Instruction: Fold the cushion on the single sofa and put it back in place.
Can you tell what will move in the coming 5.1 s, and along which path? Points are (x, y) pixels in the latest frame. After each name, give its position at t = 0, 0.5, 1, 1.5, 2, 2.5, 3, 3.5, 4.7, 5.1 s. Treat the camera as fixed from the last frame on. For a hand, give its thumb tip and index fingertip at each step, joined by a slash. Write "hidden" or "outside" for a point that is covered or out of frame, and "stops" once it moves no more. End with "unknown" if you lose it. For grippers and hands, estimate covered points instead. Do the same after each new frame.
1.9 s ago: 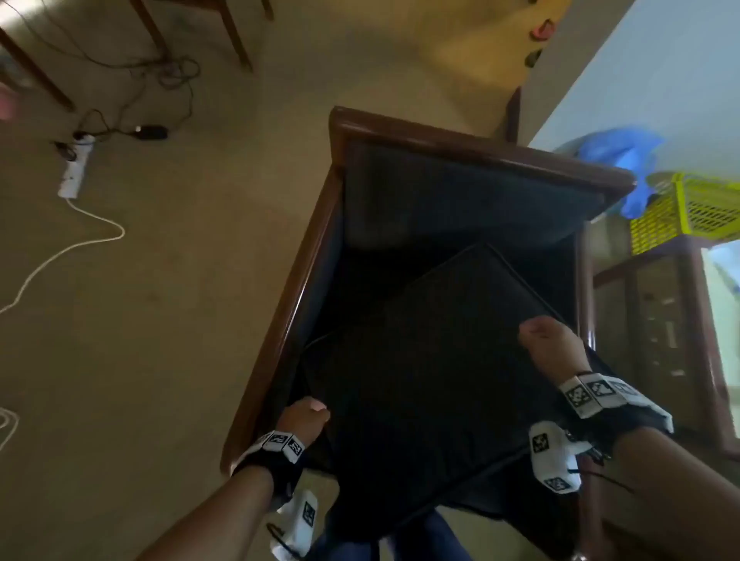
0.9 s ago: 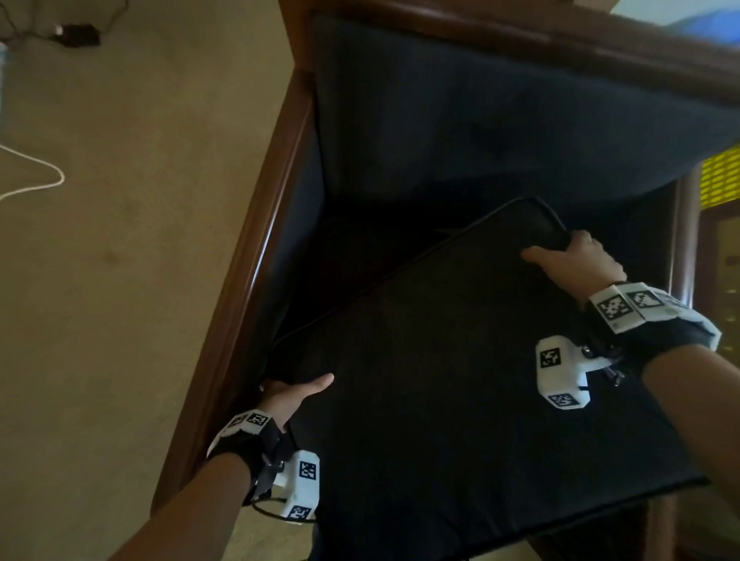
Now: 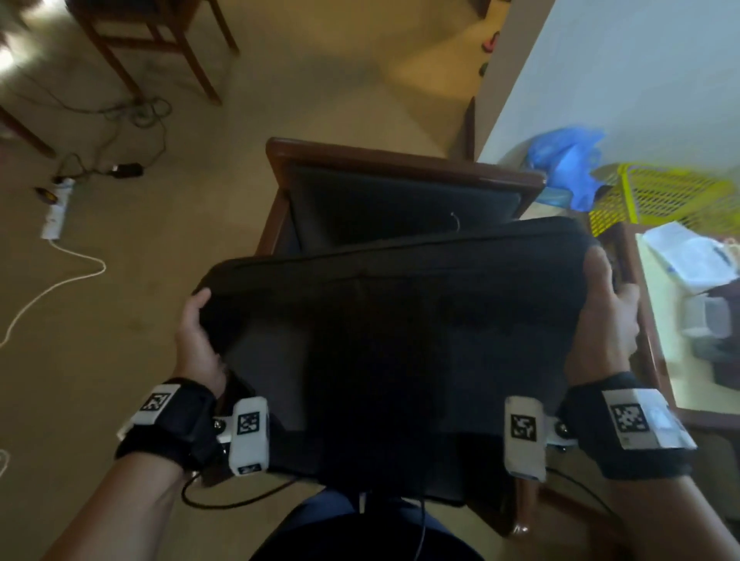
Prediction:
dark grey back cushion: (399, 347) (390, 348) (366, 361) (356, 415) (332, 477) (354, 503) (308, 428) (308, 414) (425, 450) (467, 456)
left hand: (219, 294)/(249, 295) (252, 312)/(257, 314) (251, 352)/(222, 341) (226, 414)/(205, 384) (199, 484)/(200, 394) (238, 477)/(252, 411) (229, 446)/(260, 342) (268, 442)/(263, 340) (331, 456)/(345, 369) (346, 451)/(359, 370)
right hand: (595, 247)/(590, 272) (536, 351)/(537, 365) (438, 350)/(467, 327) (280, 421)/(284, 358) (300, 483)/(308, 445) (383, 543)/(394, 475) (385, 520)/(432, 396) (374, 387)/(412, 371) (404, 541)/(473, 423) outside/(626, 454)

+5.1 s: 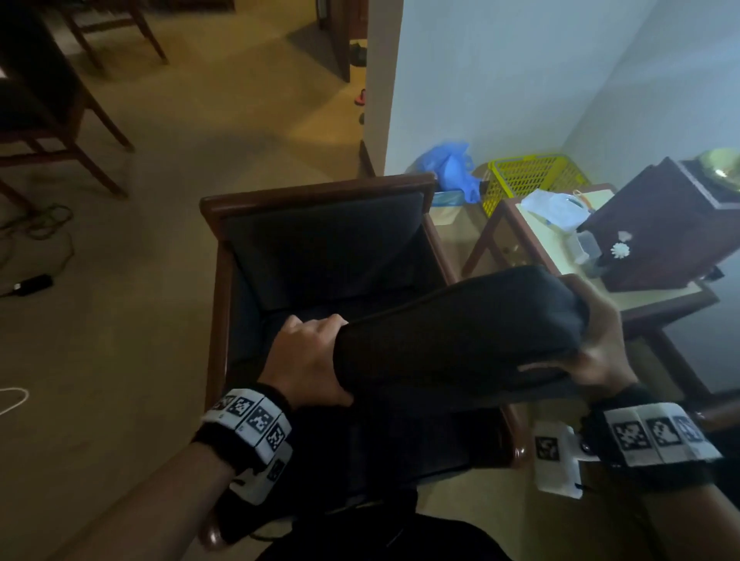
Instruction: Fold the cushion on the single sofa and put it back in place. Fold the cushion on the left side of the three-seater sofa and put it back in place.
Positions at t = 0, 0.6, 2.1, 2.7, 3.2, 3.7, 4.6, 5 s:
dark grey back cushion: (445, 353) (365, 389) (365, 340) (343, 290) (334, 240) (323, 243) hidden hidden
left hand: (356, 398)/(345, 338) (363, 412)/(353, 355) (246, 351)/(249, 362) (251, 272)/(249, 284) (252, 222)/(232, 216) unknown
right hand: (523, 351)/(532, 293) (473, 335)/(478, 338) (486, 308)/(486, 314) (432, 258)/(442, 264) (396, 205)/(403, 207) unknown

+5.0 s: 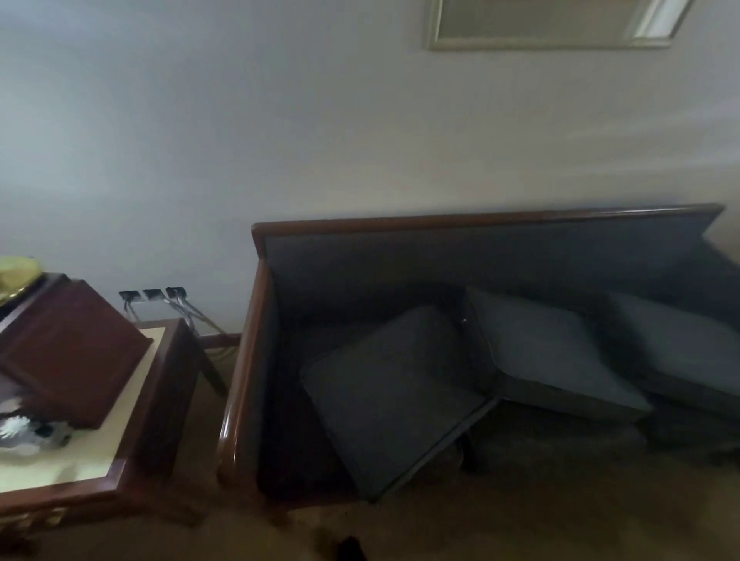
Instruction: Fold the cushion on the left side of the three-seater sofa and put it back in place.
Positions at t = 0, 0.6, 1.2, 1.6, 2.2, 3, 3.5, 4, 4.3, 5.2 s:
dark grey back cushion: (393, 399) (393, 399) (393, 399) (398, 411) (392, 398) (361, 355) (384, 328) (393, 317) (396, 326) (342, 264)

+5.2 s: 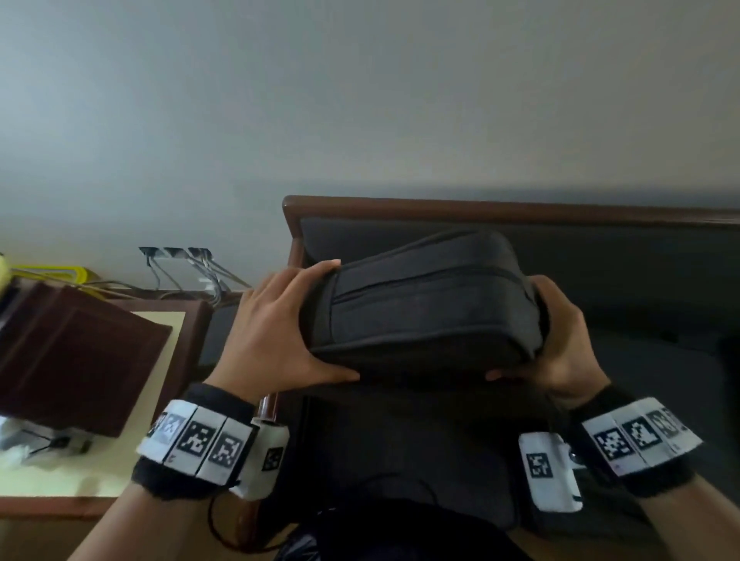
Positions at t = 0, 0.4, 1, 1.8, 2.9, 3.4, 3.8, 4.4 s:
dark grey back cushion: (410, 324) (396, 339) (469, 352) (501, 394) (442, 385) (430, 389) (437, 432) (411, 351)
left hand: (354, 374)/(334, 262) (410, 369)/(401, 274) (432, 362)/(412, 287) (386, 418)/(373, 343) (426, 413)/(404, 338) (311, 344)/(291, 353) (326, 390)/(321, 409) (301, 309)/(299, 317)
right hand: (483, 371)/(501, 295) (474, 341)/(506, 274) (597, 311)/(592, 307) (455, 412)/(469, 355) (583, 434)/(611, 376) (612, 371)/(607, 396) (588, 416)/(587, 434) (558, 329)/(558, 339)

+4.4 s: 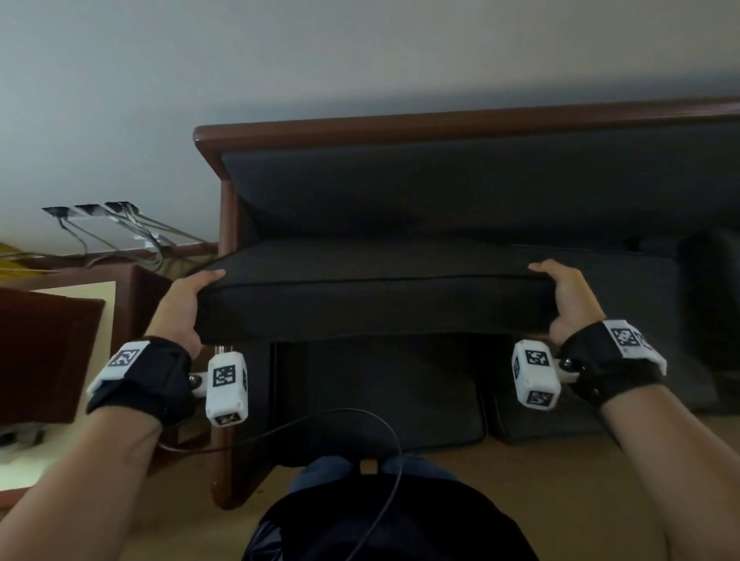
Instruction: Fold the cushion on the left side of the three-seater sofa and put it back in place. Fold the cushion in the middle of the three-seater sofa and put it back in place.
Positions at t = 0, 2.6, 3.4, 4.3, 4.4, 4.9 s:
dark grey back cushion: (376, 291) (325, 206) stops
dark grey back cushion with zipper: (630, 307) (630, 307) (630, 307) (632, 338) (641, 344) (665, 359)

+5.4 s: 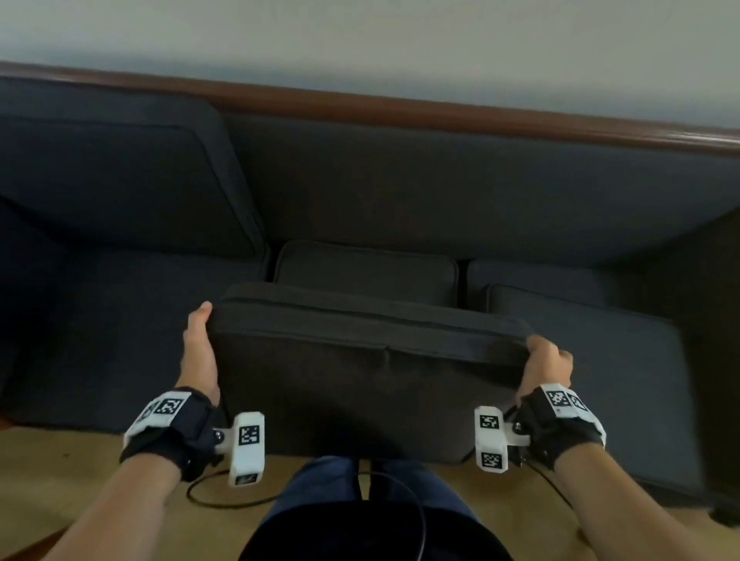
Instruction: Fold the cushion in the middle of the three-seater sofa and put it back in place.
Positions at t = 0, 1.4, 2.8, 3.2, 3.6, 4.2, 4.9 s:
dark grey back cushion with zipper: (370, 370) (341, 355) (228, 316) (296, 318) (334, 319) (386, 327) (324, 341)
left hand: (197, 300)/(216, 314) (176, 379)/(153, 329) (234, 361)/(220, 258) (110, 288)/(129, 248) (298, 276)/(310, 211) (284, 371)/(284, 295) (269, 373)/(273, 298)
right hand: (532, 340)/(546, 346) (246, 383)/(247, 307) (312, 274)/(329, 268) (434, 289)/(430, 280) (374, 265)/(388, 234) (550, 321)/(526, 293) (472, 325)/(477, 320)

